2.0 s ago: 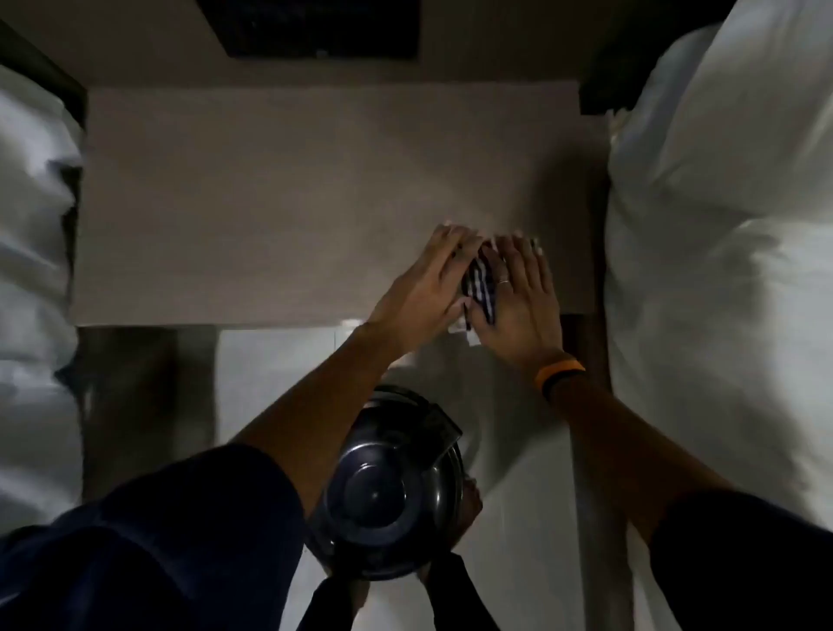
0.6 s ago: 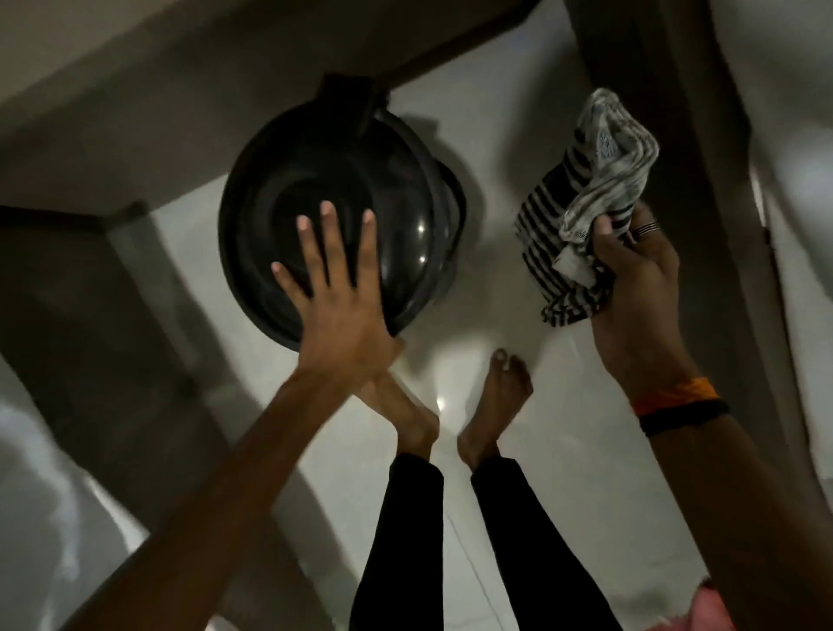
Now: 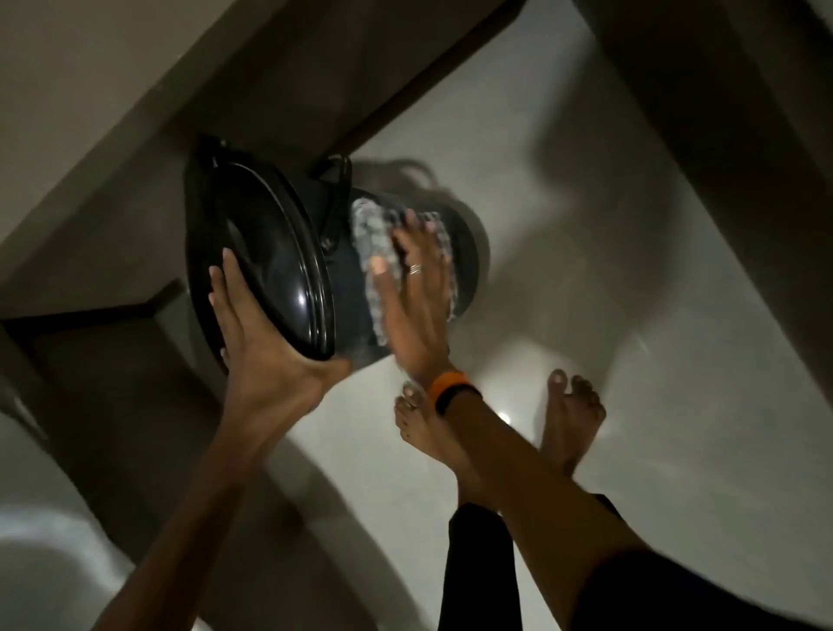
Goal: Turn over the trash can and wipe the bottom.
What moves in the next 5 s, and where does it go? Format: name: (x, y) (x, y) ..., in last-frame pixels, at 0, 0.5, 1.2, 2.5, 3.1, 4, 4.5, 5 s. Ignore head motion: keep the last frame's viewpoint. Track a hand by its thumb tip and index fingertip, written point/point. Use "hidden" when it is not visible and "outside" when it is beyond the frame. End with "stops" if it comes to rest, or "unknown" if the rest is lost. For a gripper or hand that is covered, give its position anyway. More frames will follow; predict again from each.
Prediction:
black and white checked rag: (394, 267) (400, 286) (405, 248) (415, 244) (387, 302) (441, 233) (452, 224) (438, 277)
dark gray pedal trash can with black lid: (325, 260) (319, 260) (330, 272) (328, 332) (324, 276) (345, 233) (362, 231) (371, 288)
left hand: (366, 357)/(232, 245) (348, 341)/(221, 238) (394, 377)/(259, 280) (354, 419)/(260, 361) (373, 318)/(260, 254) (424, 278)/(303, 167) (440, 313)/(374, 182) (353, 213)/(281, 197)
right hand: (378, 260)/(389, 225) (407, 269)/(441, 249) (383, 238)/(382, 210) (367, 255)/(362, 236) (374, 321)/(382, 263) (438, 222)/(447, 206) (448, 214)/(446, 195) (421, 303)/(438, 252)

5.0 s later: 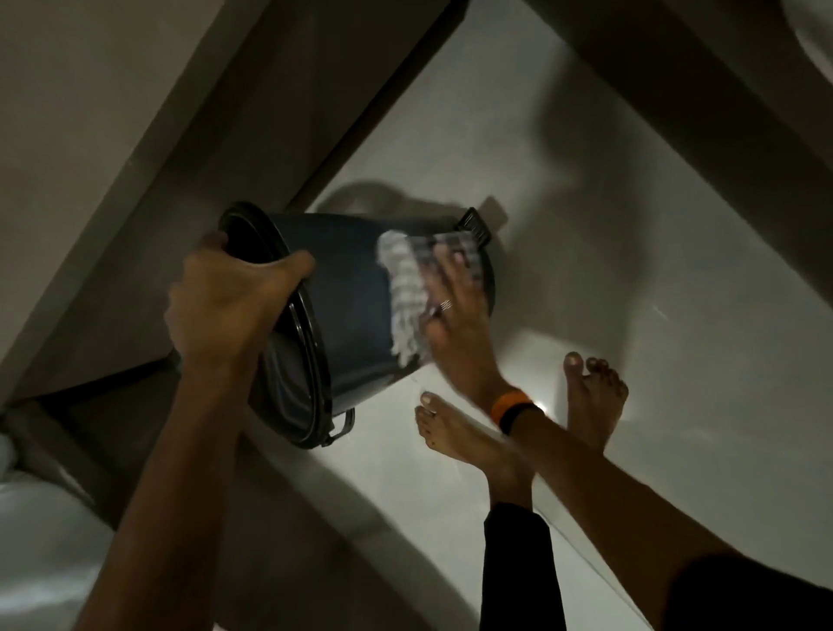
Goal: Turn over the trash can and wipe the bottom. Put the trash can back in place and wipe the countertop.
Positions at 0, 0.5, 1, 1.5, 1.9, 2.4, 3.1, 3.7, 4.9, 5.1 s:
black and white checked rag: (423, 286) (446, 271) (469, 255) (492, 273) (430, 296) (502, 212) (491, 188) (439, 282) (509, 298) (510, 241)
dark gray pedal trash can with black lid: (351, 312) (340, 301) (377, 310) (404, 291) (419, 268) (431, 204) (408, 279) (394, 247) (353, 285) (344, 291)
left hand: (320, 246)/(256, 241) (339, 307)/(244, 219) (339, 330)/(288, 267) (324, 300)/(298, 254) (324, 267)/(305, 264) (437, 320)/(338, 261) (331, 299)/(326, 293) (338, 298)/(318, 282) (431, 413)/(393, 352) (438, 363)/(386, 293)
right hand: (412, 315)/(418, 263) (435, 279)/(451, 244) (457, 265)/(466, 229) (473, 294)/(498, 244) (432, 330)/(420, 287) (483, 247)/(478, 208) (452, 235)/(450, 191) (412, 335)/(414, 279) (527, 300)/(523, 252) (522, 252)/(505, 202)

